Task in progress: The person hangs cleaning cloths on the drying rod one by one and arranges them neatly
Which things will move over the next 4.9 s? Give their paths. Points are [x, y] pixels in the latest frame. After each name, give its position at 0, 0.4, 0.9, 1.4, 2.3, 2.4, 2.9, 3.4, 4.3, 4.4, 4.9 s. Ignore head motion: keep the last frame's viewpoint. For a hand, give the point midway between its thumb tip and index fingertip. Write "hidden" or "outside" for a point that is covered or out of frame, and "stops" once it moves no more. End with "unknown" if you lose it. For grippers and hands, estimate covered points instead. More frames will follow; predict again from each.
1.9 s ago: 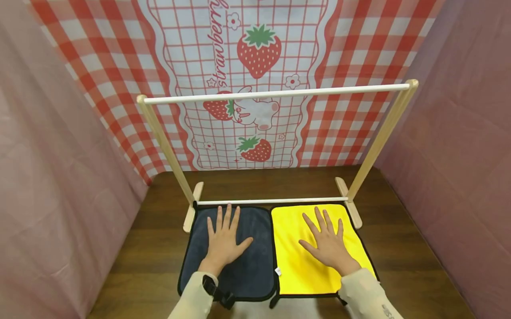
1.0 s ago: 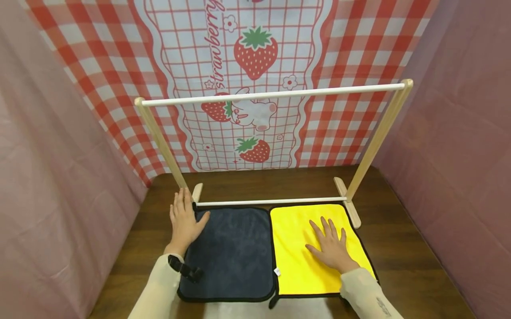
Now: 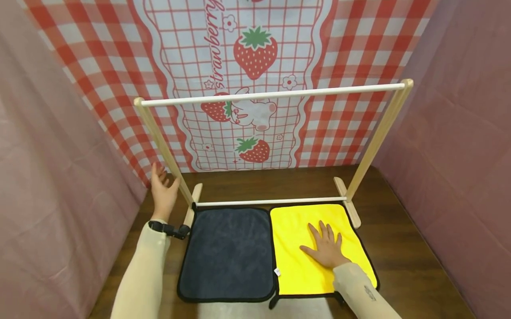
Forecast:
yellow cloth with black trim: [317, 248] [317, 248] [318, 246] [319, 241] [318, 239] [318, 238] [318, 237] [319, 233] [316, 211] [317, 208] [321, 190]
right hand: [309, 234] [309, 234] [310, 232] [312, 228] [317, 227] [316, 228] [318, 227] [320, 222] [323, 199] [324, 195] [331, 177]

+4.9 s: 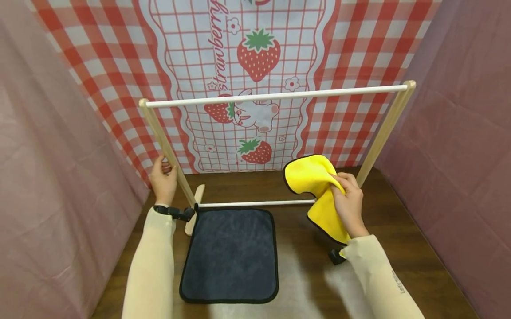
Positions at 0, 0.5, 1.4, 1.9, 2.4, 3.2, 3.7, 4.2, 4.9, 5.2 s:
yellow cloth with black trim: [324, 191] [329, 166] [349, 119] [354, 93] [352, 70] [342, 85] [339, 95] [340, 99] stops
left hand: [177, 160] [177, 160] [177, 161] [177, 161] [177, 161] [177, 161] [177, 162] [189, 165] [290, 131] [305, 122]
right hand: [334, 177] [343, 153] [365, 92] [366, 61] [365, 35] [341, 53] [337, 72] [337, 83] stops

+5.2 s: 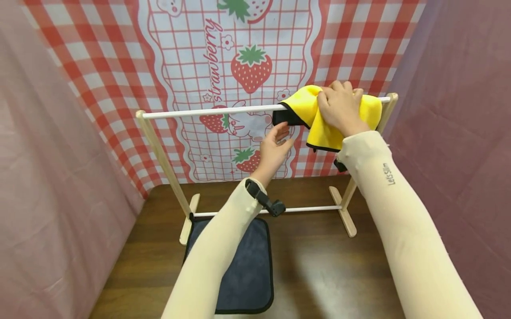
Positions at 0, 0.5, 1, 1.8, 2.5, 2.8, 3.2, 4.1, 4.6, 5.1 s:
yellow cloth with black trim: [328, 110] [328, 110] [329, 109] [330, 114] [330, 115] [331, 115] [331, 116] [332, 114] [338, 113] [331, 120]
left hand: [295, 131] [305, 120] [307, 117] [305, 116] [304, 116] [303, 117] [299, 114] [283, 103] [274, 100] [270, 103]
right hand: [325, 91] [325, 88] [326, 86] [370, 75] [381, 120] [375, 125] [376, 115] [382, 92] [402, 85] unknown

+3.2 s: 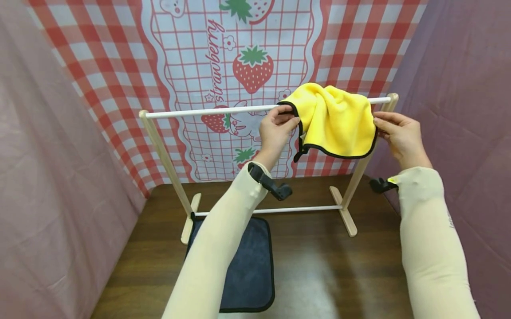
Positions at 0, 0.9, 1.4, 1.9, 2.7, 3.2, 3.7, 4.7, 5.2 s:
yellow cloth with black trim: [332, 116] [332, 114] [338, 113] [332, 120] [337, 103] [332, 120] [330, 122] stops
left hand: [300, 114] [284, 103] [275, 101] [272, 103] [270, 98] [270, 104] [269, 110] [268, 117] [261, 123]
right hand: [377, 115] [383, 93] [402, 85] unknown

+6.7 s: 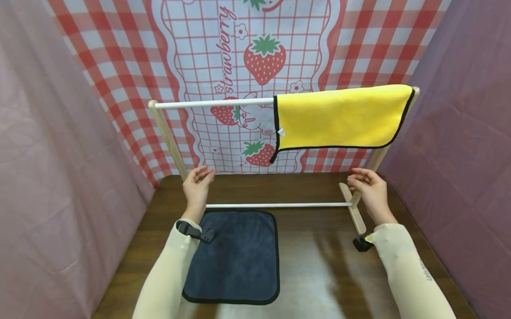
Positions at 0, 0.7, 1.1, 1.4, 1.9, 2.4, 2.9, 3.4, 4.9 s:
left hand: [217, 170] [190, 183] [183, 171] [183, 159] stops
right hand: [354, 173] [315, 215] [286, 237] [266, 247] [253, 254] [252, 253] [251, 248] [254, 250] [261, 251]

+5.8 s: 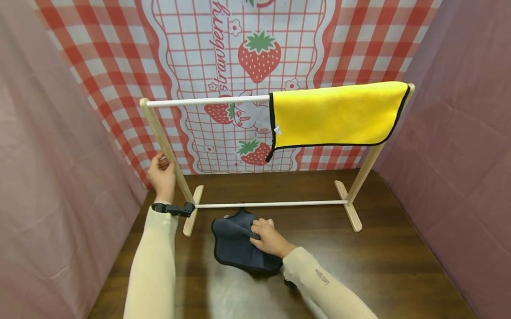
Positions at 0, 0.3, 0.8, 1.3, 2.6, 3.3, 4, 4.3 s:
dark gray cloth: [245, 239] [248, 233] [247, 215] [244, 199] [224, 133] [213, 86] [219, 59] [219, 63]
right hand: [258, 238] [260, 230] [261, 210] [259, 193] [243, 120] [236, 68] [245, 36] [243, 39]

